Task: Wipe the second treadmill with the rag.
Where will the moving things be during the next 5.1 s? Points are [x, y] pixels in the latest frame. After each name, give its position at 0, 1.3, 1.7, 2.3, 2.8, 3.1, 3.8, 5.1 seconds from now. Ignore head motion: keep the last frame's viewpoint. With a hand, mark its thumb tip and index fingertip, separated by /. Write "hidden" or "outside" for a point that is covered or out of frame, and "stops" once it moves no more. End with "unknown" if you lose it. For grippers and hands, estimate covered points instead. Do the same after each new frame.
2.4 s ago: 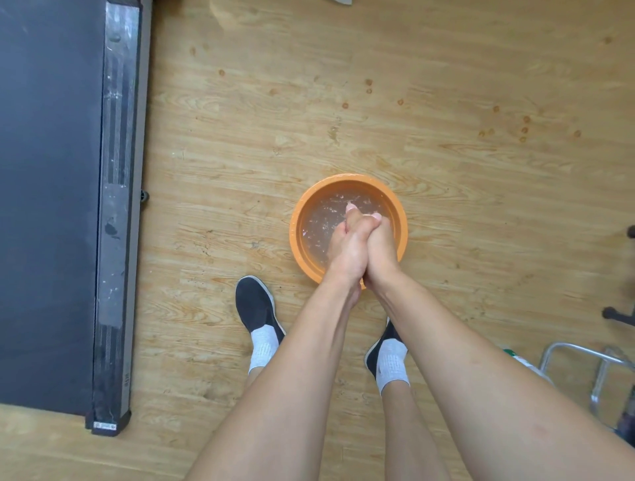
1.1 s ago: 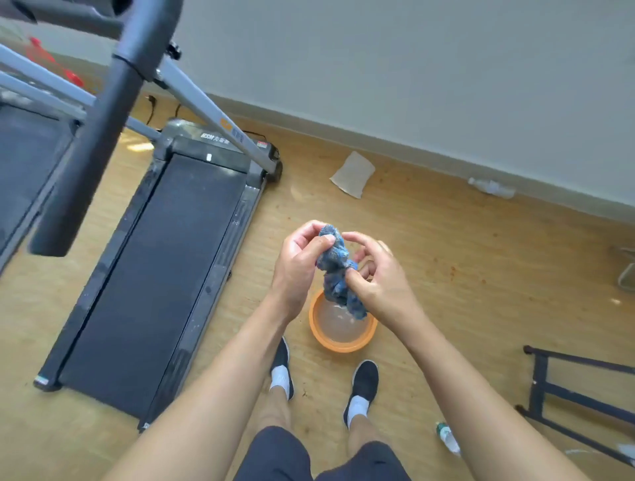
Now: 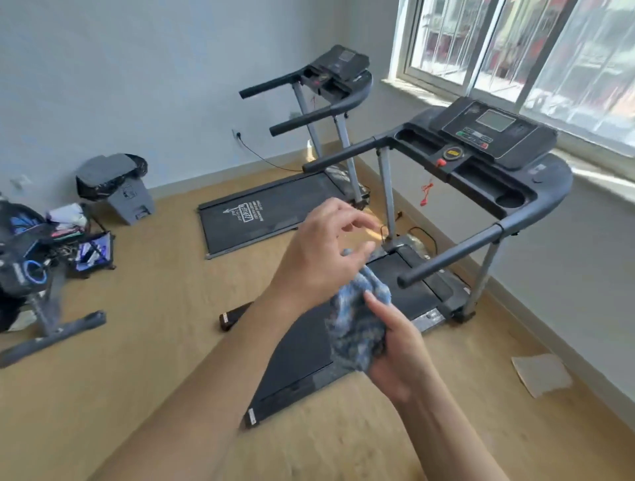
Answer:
blue-grey striped rag: [355, 317] hidden hidden [203, 91] [228, 74] [238, 61] [240, 48] [260, 36]
right hand: [364, 292]/[339, 286] [217, 116]/[223, 118] unknown

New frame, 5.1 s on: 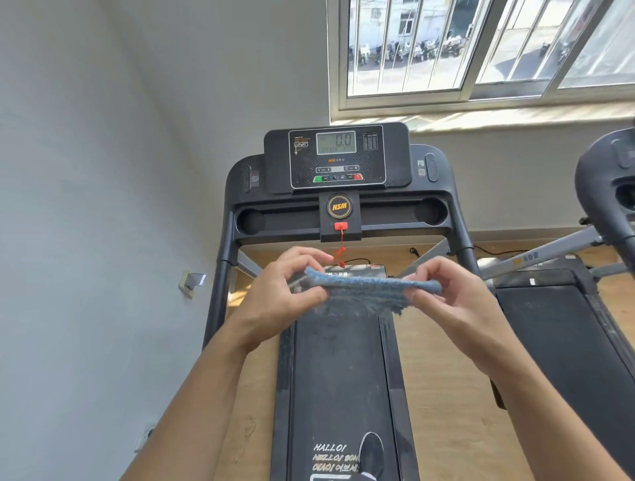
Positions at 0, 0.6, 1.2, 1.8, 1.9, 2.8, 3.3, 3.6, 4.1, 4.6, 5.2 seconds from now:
blue-grey striped rag: [364, 294] [370, 299] [344, 302] [317, 304] [318, 310] [303, 315] [302, 321] [296, 310] [298, 336] [300, 322] [301, 321]
left hand: [325, 291]/[326, 288] [358, 288]/[352, 280] [338, 304]/[338, 297] [284, 330]/[284, 330] [288, 328]/[286, 329] [295, 339]/[289, 329] [293, 343]/[289, 330] [293, 342]/[289, 330] [291, 342]/[289, 330] [291, 342]/[290, 330] [293, 336]/[289, 326]
right hand: [404, 292]/[414, 291] [378, 279]/[382, 275] [343, 313]/[351, 306] [318, 305]/[322, 306] [319, 310]/[322, 310] [305, 319]/[306, 314] [307, 325]/[303, 316] [298, 312]/[297, 304] [302, 339]/[297, 332] [304, 323]/[304, 320] [299, 336]/[303, 316]

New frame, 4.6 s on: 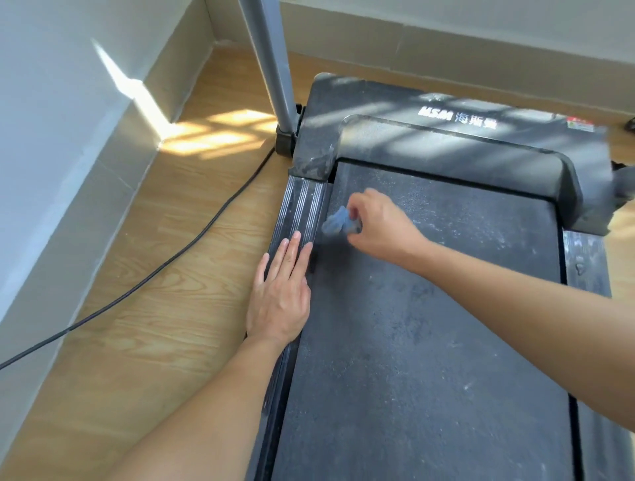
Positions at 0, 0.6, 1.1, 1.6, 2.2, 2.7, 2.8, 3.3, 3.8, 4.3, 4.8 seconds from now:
blue-grey striped rag: [340, 223] [338, 223] [344, 173] [359, 248] [365, 268] [403, 217] [408, 212] [396, 213] [386, 188] [372, 190] [379, 195]
left hand: [298, 276]/[303, 240] [307, 260]/[303, 229] [307, 260]/[302, 229] [302, 276]/[297, 244] [359, 270]/[341, 257] [385, 214]/[379, 216] [387, 209]/[380, 213] [380, 200]/[380, 179] [371, 178]/[388, 156] [352, 183]/[361, 161] [367, 185]/[369, 173]
right hand: [353, 230]/[355, 220] [326, 265]/[344, 214] [335, 211]/[349, 168] [373, 306]/[353, 267] [361, 256]/[362, 245] [399, 204]/[416, 199] [403, 205]/[418, 202] [405, 192]/[411, 198] [396, 195]/[376, 216] [391, 190]/[387, 181] [384, 181]/[409, 181]

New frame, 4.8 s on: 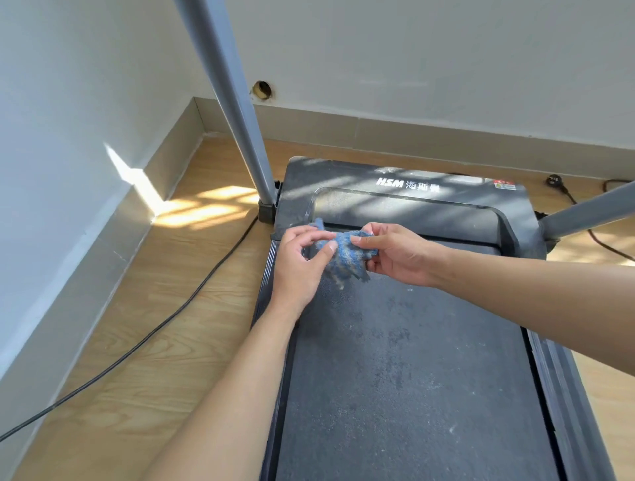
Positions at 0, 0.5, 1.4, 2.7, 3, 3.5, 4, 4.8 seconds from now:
blue-grey striped rag: [346, 253] [349, 279] [347, 289] [381, 335] [380, 249] [406, 342] [399, 259] [438, 292]
left hand: [336, 245]/[337, 236] [340, 272]/[342, 263] [297, 333]/[292, 306] [299, 322]/[295, 294] [310, 334]/[302, 299] [319, 347]/[324, 313] [321, 349]/[325, 314] [329, 356]/[324, 317]
right hand: [349, 241]/[368, 240] [357, 259]/[372, 255] [337, 308]/[348, 301] [373, 337]/[375, 338] [383, 249]/[386, 245] [402, 349]/[404, 348] [403, 257]/[407, 258] [436, 293]/[443, 288]

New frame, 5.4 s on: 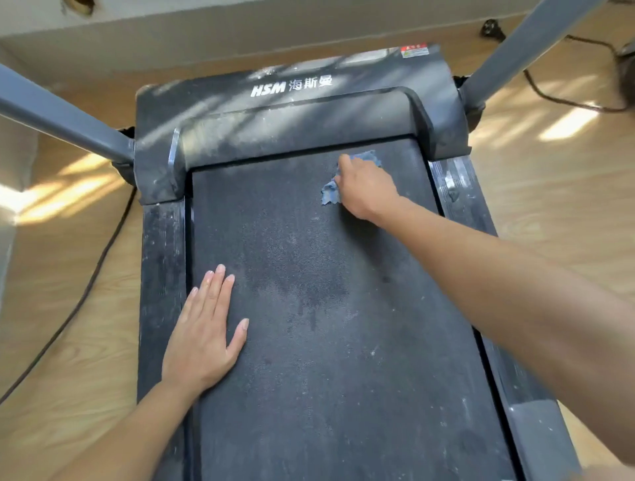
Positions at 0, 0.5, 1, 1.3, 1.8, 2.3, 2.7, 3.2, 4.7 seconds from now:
blue-grey striped rag: [345, 178] [354, 186] [402, 270] [379, 162] [428, 283] [385, 170] [318, 151] [386, 150] [296, 161]
left hand: [242, 319]/[227, 277] [256, 303]/[230, 278] [255, 301]/[230, 278] [232, 299]/[223, 279] [253, 292]/[244, 269] [274, 282]/[260, 256] [196, 316]/[169, 286] stops
right hand: [344, 180]/[349, 178] [351, 184]/[358, 183] [401, 278]/[406, 285] [386, 150]/[394, 151] [437, 293]/[431, 288] [397, 161]/[407, 159] [335, 138]/[343, 134] [385, 158]/[401, 147] [297, 164]/[301, 162]

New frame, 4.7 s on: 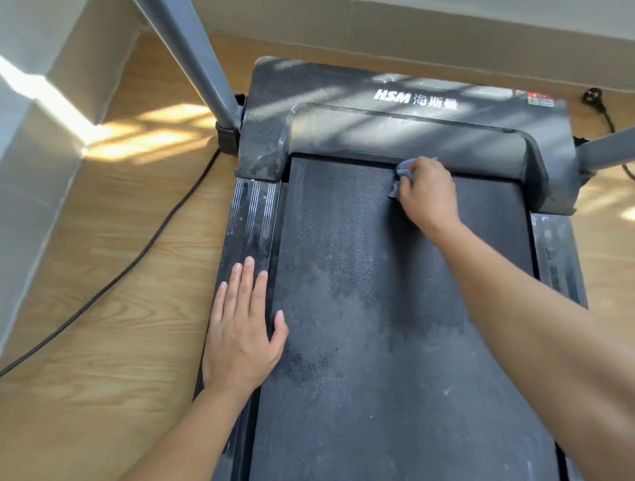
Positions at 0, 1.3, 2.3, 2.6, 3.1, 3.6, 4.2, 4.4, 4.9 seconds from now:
blue-grey striped rag: [404, 176] [290, 184] [355, 198] [295, 231] [504, 240] [284, 226] [498, 264] [361, 251] [447, 267]
right hand: [407, 180]/[405, 177] [307, 194]/[303, 185] [370, 206]/[367, 196] [310, 252]/[302, 233] [509, 247]/[510, 241] [285, 256]/[283, 239] [504, 270]/[506, 268] [371, 256]/[372, 254] [462, 276]/[461, 270]

